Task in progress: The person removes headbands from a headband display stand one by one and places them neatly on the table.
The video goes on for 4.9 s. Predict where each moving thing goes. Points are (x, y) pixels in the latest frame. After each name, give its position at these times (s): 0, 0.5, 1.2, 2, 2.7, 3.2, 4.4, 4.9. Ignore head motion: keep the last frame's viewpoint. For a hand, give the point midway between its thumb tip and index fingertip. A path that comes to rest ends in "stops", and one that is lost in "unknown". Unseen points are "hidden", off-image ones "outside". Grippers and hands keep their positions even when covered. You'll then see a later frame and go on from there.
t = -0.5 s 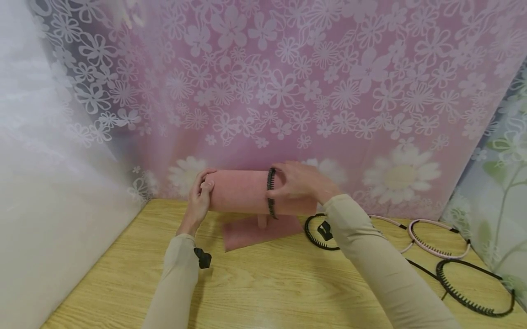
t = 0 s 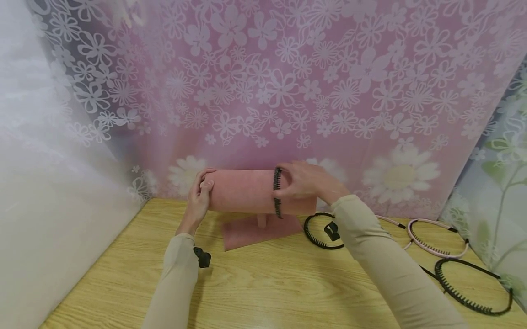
black toothed headband: (278, 192) (286, 192) (295, 192) (304, 192) (309, 192) (312, 191) (318, 188) (327, 191)
right hand: (281, 179) (289, 179) (298, 181) (304, 180) (308, 181) (312, 183) (324, 193) (334, 199)

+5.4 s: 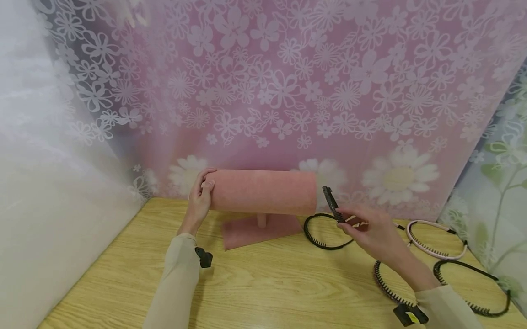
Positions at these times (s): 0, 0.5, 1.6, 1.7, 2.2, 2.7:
black toothed headband: (334, 207) (341, 227) (330, 261) (330, 262) (333, 272) (337, 274)
right hand: (342, 219) (346, 241) (335, 280) (335, 282) (331, 292) (332, 294)

